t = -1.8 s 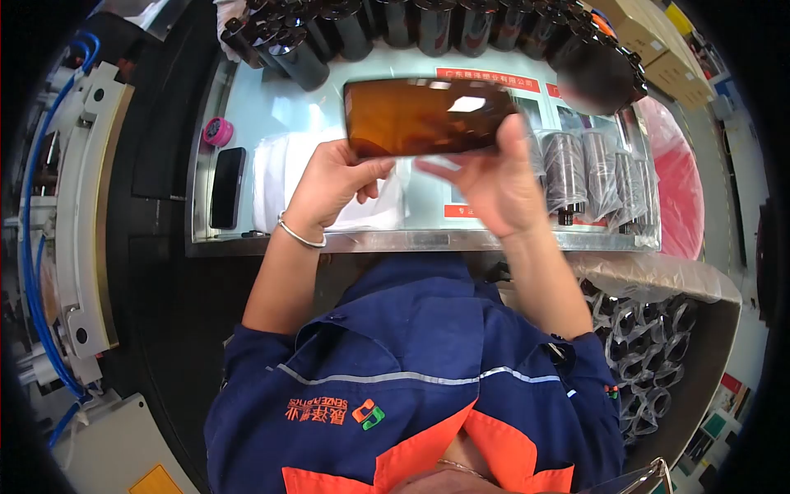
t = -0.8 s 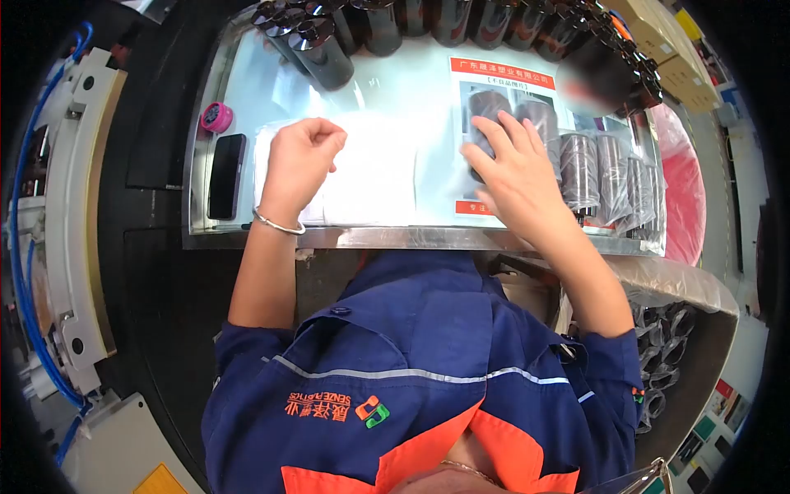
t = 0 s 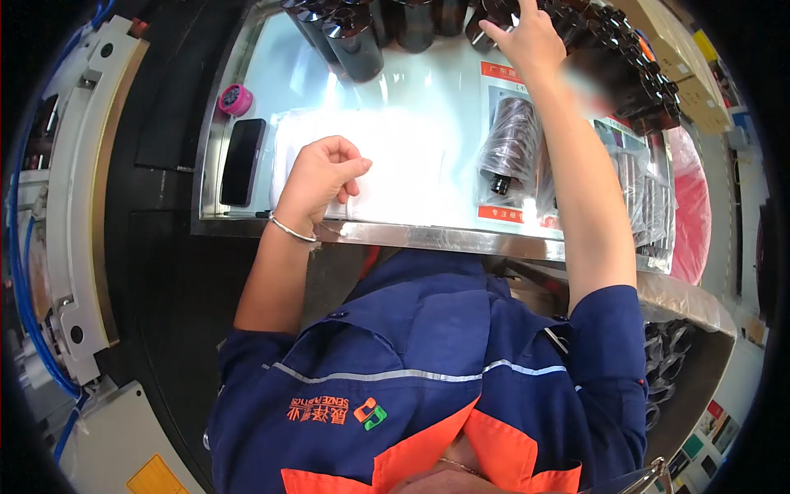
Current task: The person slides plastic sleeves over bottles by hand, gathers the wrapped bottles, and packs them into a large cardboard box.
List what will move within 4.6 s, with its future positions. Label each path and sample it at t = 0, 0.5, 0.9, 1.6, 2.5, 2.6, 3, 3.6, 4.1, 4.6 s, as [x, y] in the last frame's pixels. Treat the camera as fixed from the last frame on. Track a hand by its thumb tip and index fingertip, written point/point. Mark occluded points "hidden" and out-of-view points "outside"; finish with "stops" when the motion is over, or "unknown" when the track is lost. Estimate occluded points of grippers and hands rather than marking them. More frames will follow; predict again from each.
amber plastic bottle: [494, 22] [433, 110] [481, 121] [487, 118] [496, 102] stops
amber plastic bottle: hidden hidden hidden [418, 13] [381, 49] [396, 56] [457, 129] [491, 175] [453, 132] [439, 138]
sleeved amber bottle: [567, 158] [567, 158] [567, 158] [567, 158] [567, 158] [567, 158] [567, 158] [567, 158] [567, 158] [568, 187]
left hand: [368, 163]/[361, 164] [409, 156]/[400, 150] [374, 141]/[377, 132] [366, 127]/[364, 125] [356, 157]/[358, 159] [357, 156]/[360, 158] [397, 147]/[399, 142] [427, 181]/[438, 178] [423, 82]/[458, 89] [436, 190]/[436, 101]
right hand: [486, 24]/outside [506, 105]/[463, 88] [505, 140]/[516, 95] [466, 139]/[449, 112] [382, 49]/[415, 12] [414, 46]/[430, 25] [510, 131]/[489, 106] [455, 212]/[492, 146] [460, 188]/[503, 128] [527, 190]/[599, 181]

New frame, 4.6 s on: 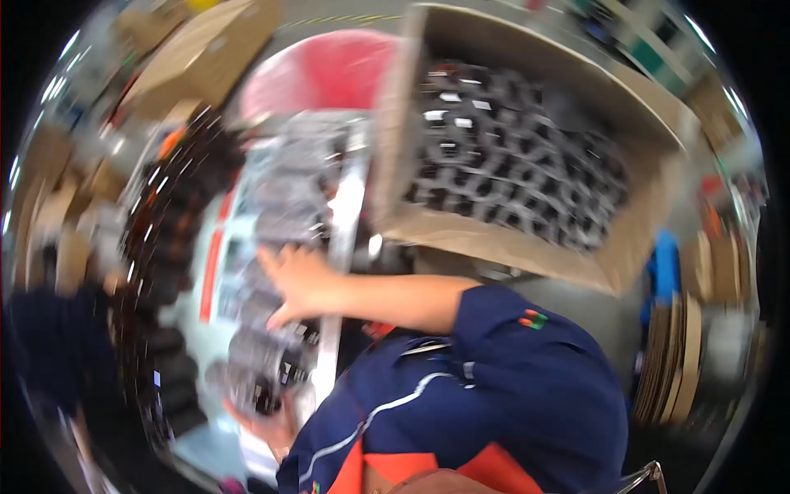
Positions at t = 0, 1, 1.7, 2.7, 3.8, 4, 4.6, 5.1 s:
amber plastic bottle: [274, 311] [528, 146] [587, 122] hidden hidden hidden hidden hidden
amber plastic bottle: [269, 354] [518, 148] [578, 111] hidden hidden hidden hidden hidden
amber plastic bottle: [247, 390] [472, 140] [558, 97] hidden hidden hidden hidden hidden
sleeved amber bottle: [281, 269] [549, 147] [607, 135] hidden hidden hidden hidden hidden
amber plastic bottle: hidden hidden hidden [161, 302] [207, 386] [256, 417] [248, 369] [246, 321]
left hand: [287, 392]/[221, 391] [470, 204]/[460, 139] [552, 160]/[548, 169] [266, 438]/[265, 438] [263, 457]/[267, 452] [259, 451]/[265, 449] [258, 394]/[246, 394] [252, 403]/[250, 406]
right hand: [279, 327]/[266, 248] [598, 165]/[573, 138] [625, 126]/[630, 128] [431, 76]/[435, 62] [218, 423]/[173, 399] [270, 436]/[221, 429] [243, 362]/[234, 369] [253, 341]/[231, 336]

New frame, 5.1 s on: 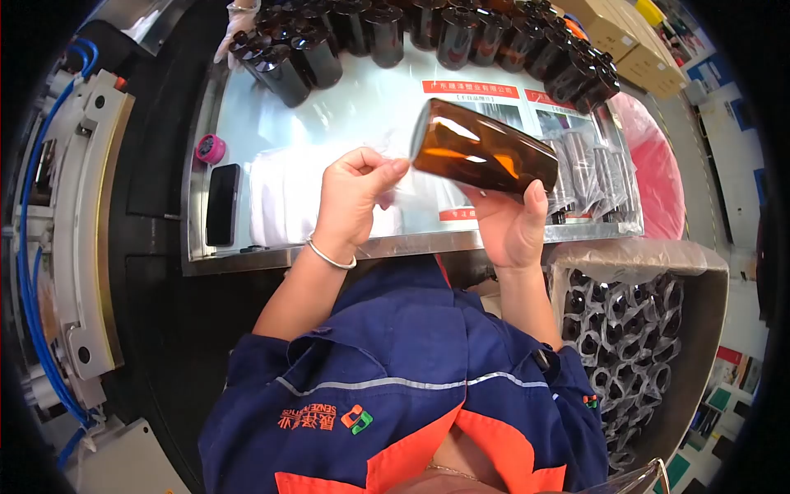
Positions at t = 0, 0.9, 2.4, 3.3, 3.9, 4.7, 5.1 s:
amber plastic bottle: [485, 151] [452, 180] [515, 161] stops
amber plastic bottle: hidden [398, 20] [380, 94] [385, 149] [422, 165] [516, 205] [481, 163]
left hand: [395, 169]/[392, 168] [443, 193]/[443, 189] [331, 187]/[330, 191] [364, 176]/[359, 176] [391, 180]/[389, 161] [462, 216]/[462, 217] [452, 136]/[466, 144]
right hand: [527, 184]/[495, 143] [444, 228]/[473, 162] [380, 108]/[408, 58] [426, 153]/[410, 132] [459, 175]/[438, 147] [456, 225]/[497, 171] [467, 226]/[492, 169]

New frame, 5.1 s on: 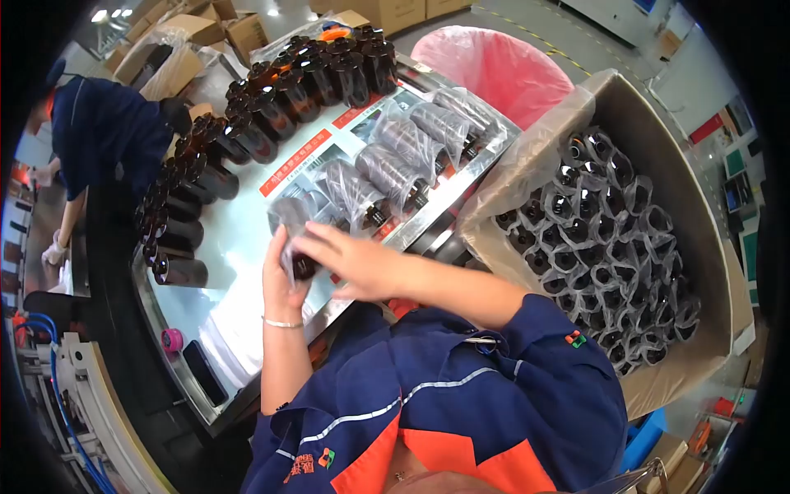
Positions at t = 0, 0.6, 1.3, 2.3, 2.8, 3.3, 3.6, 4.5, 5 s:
amber plastic bottle: [354, 195] [345, 214] [509, 150] [622, 144] [622, 144] [622, 144] [622, 144] hidden hidden
amber plastic bottle: [294, 237] [314, 233] [469, 135] [602, 115] [606, 120] [606, 120] [606, 120] hidden hidden
sleeved amber bottle: [393, 177] [379, 192] [558, 178] [633, 179] [641, 170] [641, 170] [641, 170] hidden hidden
sleeved amber bottle: [413, 144] [401, 157] [619, 181] [670, 195] [661, 197] [682, 205] [682, 205] hidden hidden
sleeved amber bottle: [444, 128] [444, 128] [444, 128] [444, 128] [444, 128] [484, 142] [627, 241] hidden hidden
left hand: [277, 228]/[294, 222] [291, 230]/[322, 213] [440, 159]/[475, 145] [600, 99]/[601, 121] [545, 141]/[558, 131] [485, 176]/[498, 116] [603, 267]/[624, 181] [199, 338]/[195, 321] [222, 318]/[217, 293]
right hand: [334, 280]/[304, 234] [386, 191]/[419, 147] [619, 218]/[612, 176] [643, 188]/[669, 213] [654, 194]/[667, 198] [569, 239]/[605, 181] [627, 249]/[654, 242] [430, 170]/[421, 146] [266, 291]/[239, 273]

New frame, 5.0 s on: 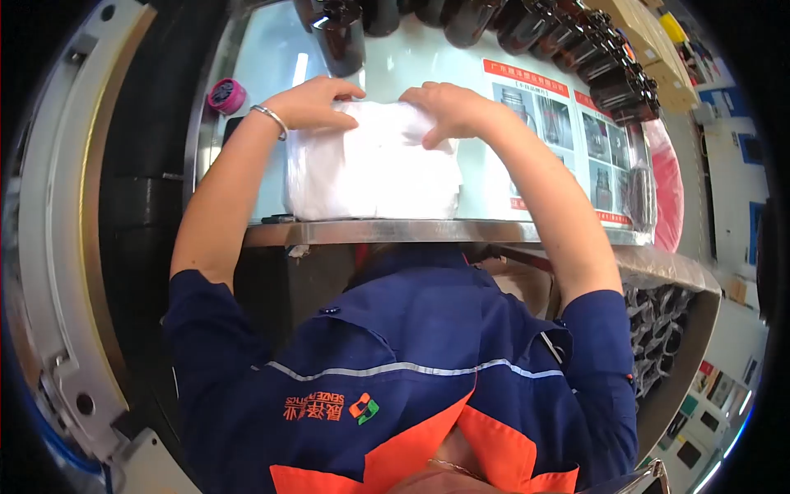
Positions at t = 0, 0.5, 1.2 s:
left hand: [352, 127]/[361, 97] [337, 140]/[337, 112] [308, 213]/[310, 175]
right hand: [427, 150]/[404, 103] [390, 146]/[382, 124] [460, 212]/[443, 185]

